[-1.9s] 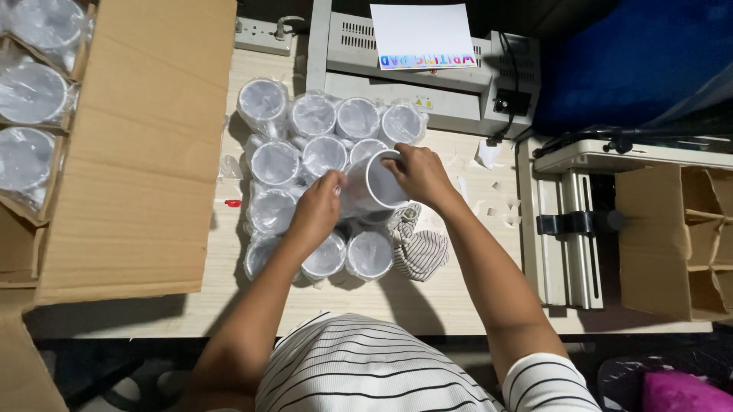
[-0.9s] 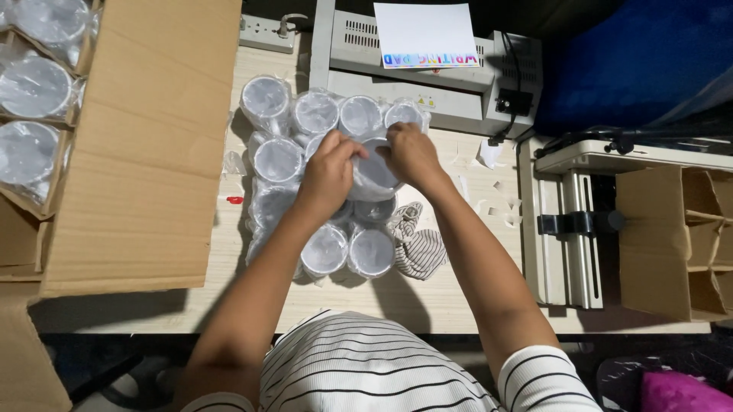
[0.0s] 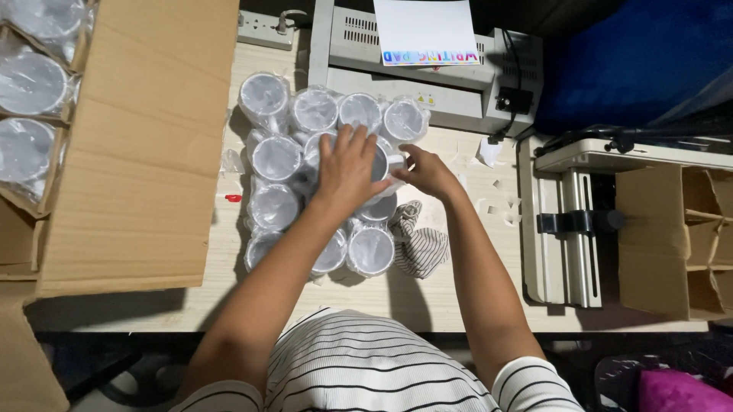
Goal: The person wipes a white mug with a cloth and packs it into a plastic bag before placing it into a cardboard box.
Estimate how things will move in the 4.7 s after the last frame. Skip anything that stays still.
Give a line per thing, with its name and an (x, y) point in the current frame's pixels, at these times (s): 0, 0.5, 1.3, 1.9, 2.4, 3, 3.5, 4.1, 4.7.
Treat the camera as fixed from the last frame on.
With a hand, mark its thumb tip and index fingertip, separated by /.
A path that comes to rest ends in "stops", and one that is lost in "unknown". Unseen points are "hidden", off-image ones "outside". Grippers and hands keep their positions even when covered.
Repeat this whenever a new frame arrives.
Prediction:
clear plastic bag: (387, 177) (395, 171) (374, 139) (387, 150) (388, 143) (390, 146) (391, 146) (378, 149) (368, 160)
left hand: (389, 182)/(371, 135) (382, 196)/(377, 140) (385, 173)/(382, 167) (387, 182)/(375, 150) (363, 203)/(371, 186) (327, 157)/(328, 149) (353, 187)/(351, 158) (385, 184)/(378, 182) (372, 214)/(357, 177)
right hand: (395, 172)/(402, 151) (403, 147)/(405, 151) (367, 127)/(379, 100) (383, 129)/(385, 126) (406, 172)/(399, 152) (404, 175)/(400, 161) (403, 180)/(398, 160) (389, 178)/(384, 159) (364, 177)/(363, 182)

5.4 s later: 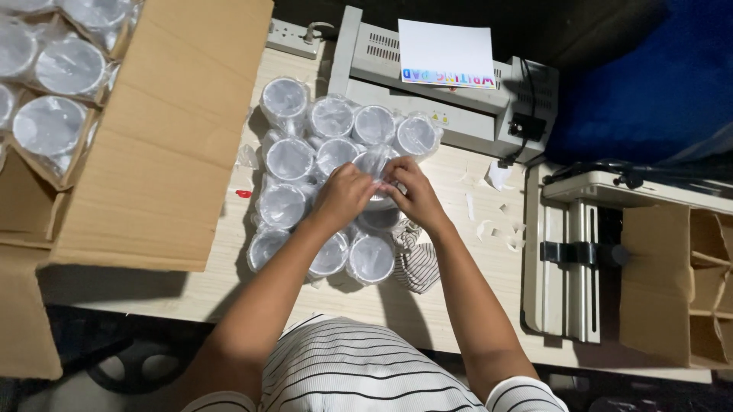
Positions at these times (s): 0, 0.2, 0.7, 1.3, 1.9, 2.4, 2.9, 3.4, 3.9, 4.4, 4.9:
white mug: (378, 180) (377, 179) (373, 179) (367, 184) (326, 171) (139, 83) outside (25, 179) (28, 185) (27, 196) (61, 211)
clear plastic bag: (378, 169) (377, 172) (373, 173) (367, 184) (326, 171) (135, 76) outside (28, 181) (32, 189) (29, 202) (62, 213)
left hand: (375, 187)/(367, 187) (375, 181)/(374, 165) (369, 174)/(370, 174) (364, 176)/(364, 154) (322, 160)/(325, 155) (166, 52)/(149, 43) outside/(21, 117) (31, 145)/(75, 122) (50, 147)/(85, 138) (63, 135)/(74, 142) (91, 155)/(99, 169)
right hand: (381, 190)/(385, 183) (376, 186)/(383, 182) (379, 179)/(379, 160) (373, 166)/(374, 160) (338, 149)/(330, 144) (223, 38)/(221, 35) (0, 118)/outside (21, 157)/outside (7, 163)/outside (42, 182)/(47, 179) (33, 186)/(26, 188)

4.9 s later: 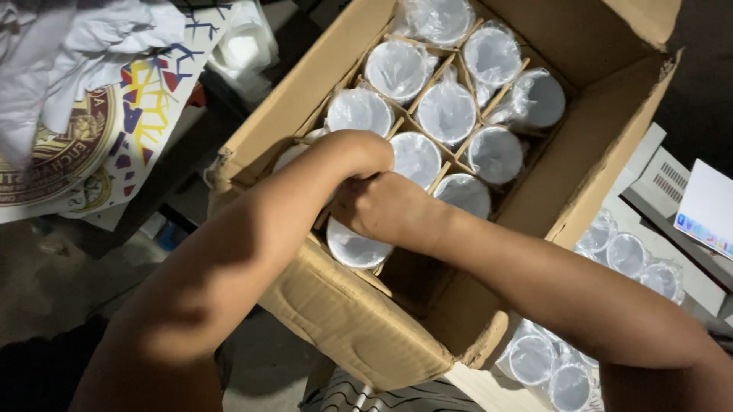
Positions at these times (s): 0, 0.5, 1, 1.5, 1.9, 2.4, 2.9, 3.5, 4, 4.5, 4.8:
white mug: (360, 237) (363, 237) (358, 230) (359, 232) (361, 220) stops
clear plastic bag: (360, 239) (363, 239) (358, 230) (359, 232) (361, 220) stops
white mug: (660, 283) (660, 283) (660, 283) (660, 283) (660, 283) (660, 283) (660, 283) (611, 276) (653, 323) (650, 339) (630, 330)
clear plastic bag: (661, 283) (661, 283) (661, 283) (661, 283) (661, 283) (661, 283) (661, 283) (611, 277) (656, 325) (656, 343) (637, 334)
left hand: (384, 169)/(373, 179) (384, 170)/(379, 181) (378, 197)/(373, 195) (376, 201)/(364, 206) (402, 214)/(384, 199) outside (587, 374)/(589, 359) (580, 372)/(577, 357) (597, 379)/(600, 362) (657, 368)/(636, 319) (618, 331)/(615, 311)
right hand: (365, 214)/(351, 205) (359, 217)/(344, 215) (372, 250)/(368, 250) (394, 273)/(389, 257) (566, 305)/(562, 290) (627, 374)/(626, 359) (638, 324)/(650, 313) (614, 275)/(618, 278) (666, 324)/(659, 323) (644, 324)/(638, 325) (634, 317)/(628, 322)

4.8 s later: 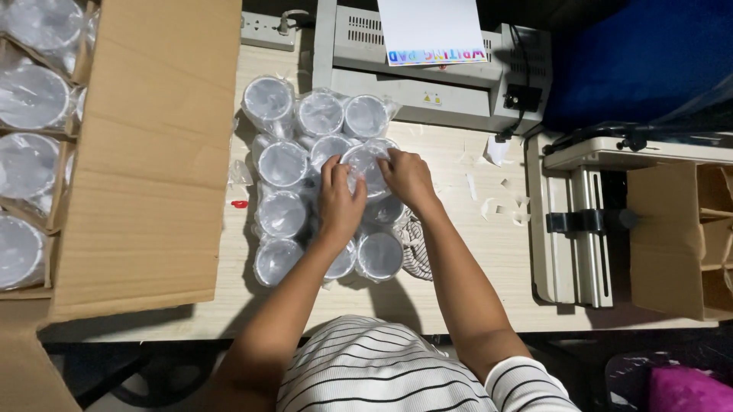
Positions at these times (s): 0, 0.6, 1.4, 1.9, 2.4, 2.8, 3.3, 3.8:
clear plastic bag: (369, 172) (370, 175) (371, 177) (370, 171) (372, 182) (377, 195) (376, 205) (364, 207)
left hand: (364, 179)/(348, 166) (337, 178)/(328, 165) (333, 204)/(333, 189) (342, 160)/(337, 149) (332, 183)/(337, 163) (344, 216)/(337, 196) (345, 218)/(348, 212) (353, 218)/(348, 214)
right hand: (379, 160)/(388, 166) (402, 160)/(398, 166) (404, 178)/(403, 171) (395, 160)/(390, 150) (397, 149)/(393, 155) (413, 177)/(415, 160) (408, 201)/(408, 194) (387, 168)/(397, 176)

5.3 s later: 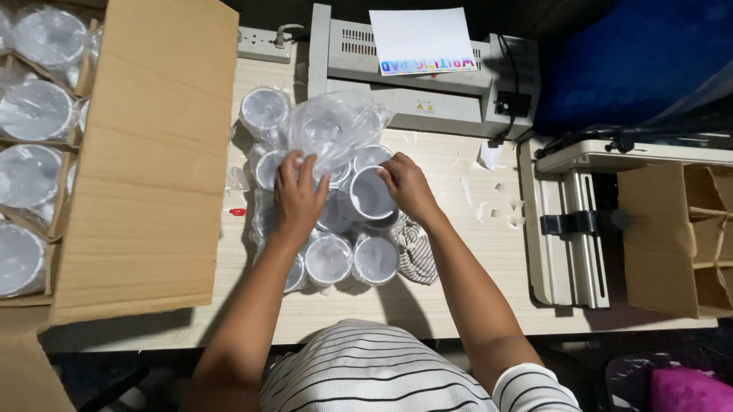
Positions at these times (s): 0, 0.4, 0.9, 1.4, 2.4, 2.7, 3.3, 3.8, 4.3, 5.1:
white mug: (374, 195) (362, 190) (375, 195) (388, 195) (420, 157) (421, 149) (426, 133) (422, 129) (421, 133) (424, 136)
striped cloth: (416, 252) (416, 252) (411, 236) (446, 214) (446, 185) (436, 188) (457, 176) (486, 186) (484, 156) (467, 173)
left hand: (326, 175)/(311, 155) (369, 230)/(336, 169) (380, 222)/(351, 170) (384, 209)/(369, 172) (416, 180)/(437, 141) (414, 160)/(447, 145) (421, 145)/(456, 137) (411, 158)/(435, 117) (420, 172)/(441, 123) (418, 149)/(452, 139)
right hand: (376, 171)/(379, 171) (367, 162)/(367, 155) (408, 260)/(411, 230) (452, 224)/(452, 212) (412, 186)/(413, 189) (419, 190)/(418, 185) (428, 177)/(424, 155) (502, 167)/(491, 164) (471, 176)/(456, 163) (444, 197)/(442, 176)

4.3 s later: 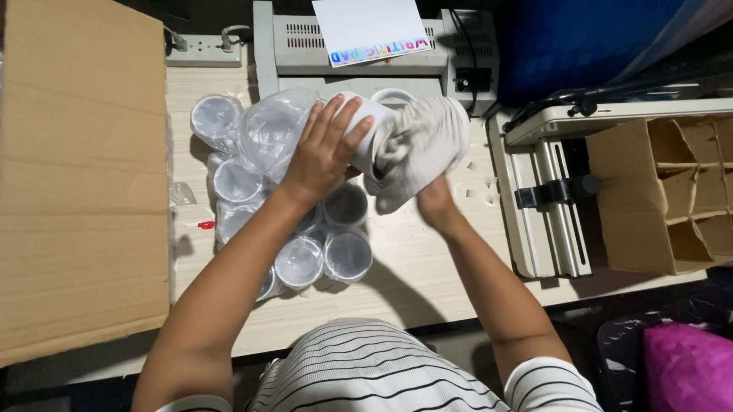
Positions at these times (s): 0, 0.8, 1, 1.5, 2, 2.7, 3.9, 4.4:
white mug: (361, 129) (366, 132) (354, 129) (333, 143) (363, 145) (374, 151) (358, 160) (344, 165)
striped cloth: (417, 147) (408, 164) (410, 171) (461, 162) (408, 167) (392, 206) (382, 193) (329, 229)
left hand: (365, 170)/(368, 119) (359, 147)/(385, 133) (349, 155)/(364, 125) (343, 178)/(304, 125) (365, 182)/(362, 135) (375, 167)/(396, 160) (303, 144)/(310, 134) (315, 158)/(308, 126)
right hand: (415, 167)/(400, 156) (396, 191)/(392, 169) (425, 185)/(416, 179) (468, 165)/(458, 163) (364, 210)/(375, 185) (433, 140)/(375, 142) (343, 194)/(348, 177) (338, 206)/(336, 171)

